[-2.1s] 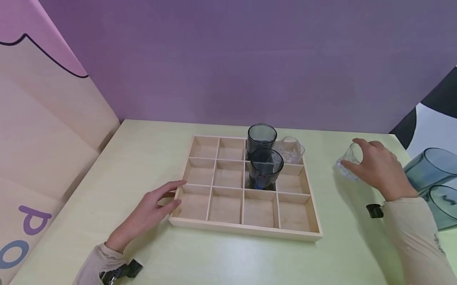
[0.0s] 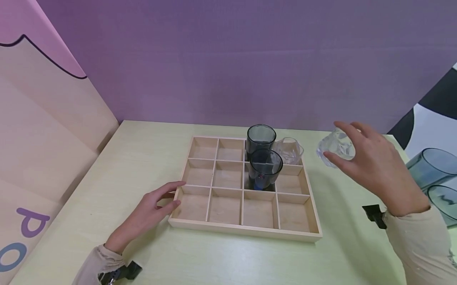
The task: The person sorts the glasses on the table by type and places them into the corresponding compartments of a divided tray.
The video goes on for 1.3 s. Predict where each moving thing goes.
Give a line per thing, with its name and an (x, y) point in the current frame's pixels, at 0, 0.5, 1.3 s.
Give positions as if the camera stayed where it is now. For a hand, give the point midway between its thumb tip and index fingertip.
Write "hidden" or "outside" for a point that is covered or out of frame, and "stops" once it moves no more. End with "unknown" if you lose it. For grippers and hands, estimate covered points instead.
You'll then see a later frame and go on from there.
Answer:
small clear glass: (335, 148) (327, 146) (297, 142)
right hand: (335, 140) (325, 138) (298, 138)

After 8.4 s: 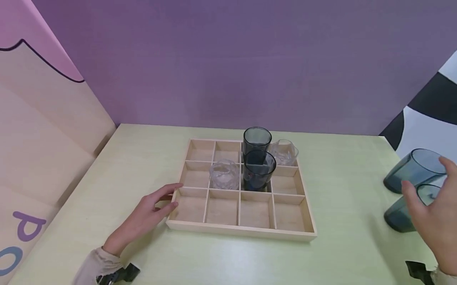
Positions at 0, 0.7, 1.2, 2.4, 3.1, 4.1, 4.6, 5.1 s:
tall blue-gray glass: (413, 208) (413, 208) (421, 210) (417, 205) (409, 203) (375, 189) (356, 188) (329, 185)
right hand: (427, 164) (441, 183) (434, 191) (419, 189) (410, 182) (372, 171) (352, 173) (324, 173)

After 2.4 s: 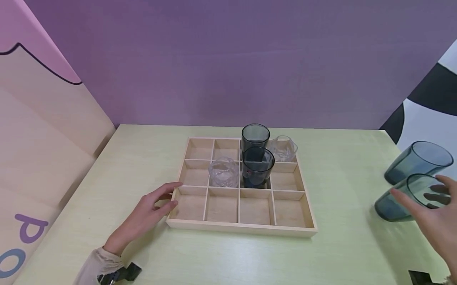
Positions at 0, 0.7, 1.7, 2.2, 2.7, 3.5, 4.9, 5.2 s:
tall blue-gray glass: (412, 197) (403, 193) (369, 180) (352, 180) (325, 179) (259, 187) (183, 190) (178, 196)
right hand: (420, 182) (410, 175) (371, 165) (351, 168) (322, 169) (254, 184) (184, 187) (180, 192)

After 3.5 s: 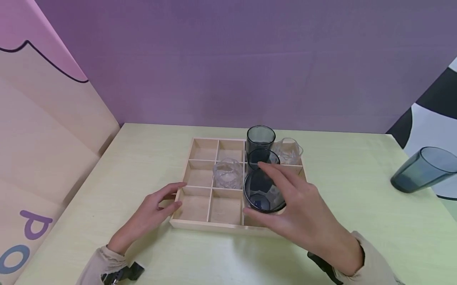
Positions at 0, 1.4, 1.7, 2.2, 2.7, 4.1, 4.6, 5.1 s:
tall blue-gray glass: (266, 190) (188, 191) (182, 196) (183, 196) (184, 195) stops
right hand: (260, 186) (189, 188) (185, 192) (187, 191) (187, 192) (251, 180) (287, 163) (336, 141)

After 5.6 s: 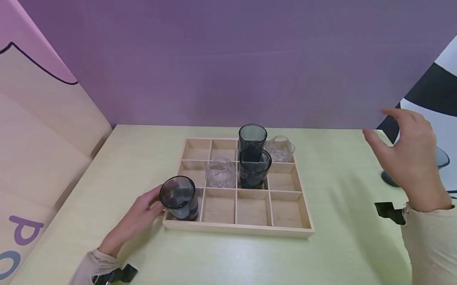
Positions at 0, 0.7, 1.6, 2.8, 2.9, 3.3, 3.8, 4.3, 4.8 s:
tall blue-gray glass: (414, 166) (414, 166) (405, 164) (405, 161) (404, 160) (396, 155) (384, 148) (366, 147) (354, 149)
right hand: (380, 121) (417, 132) (418, 144) (418, 145) (417, 143) (409, 140) (394, 132) (372, 132) (359, 134)

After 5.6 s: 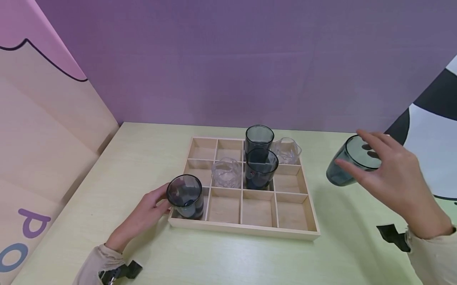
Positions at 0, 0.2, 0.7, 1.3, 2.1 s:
tall blue-gray glass: (353, 160) (349, 163) (338, 167) (314, 173) (265, 179)
right hand: (351, 148) (347, 151) (334, 158) (307, 166) (258, 173)

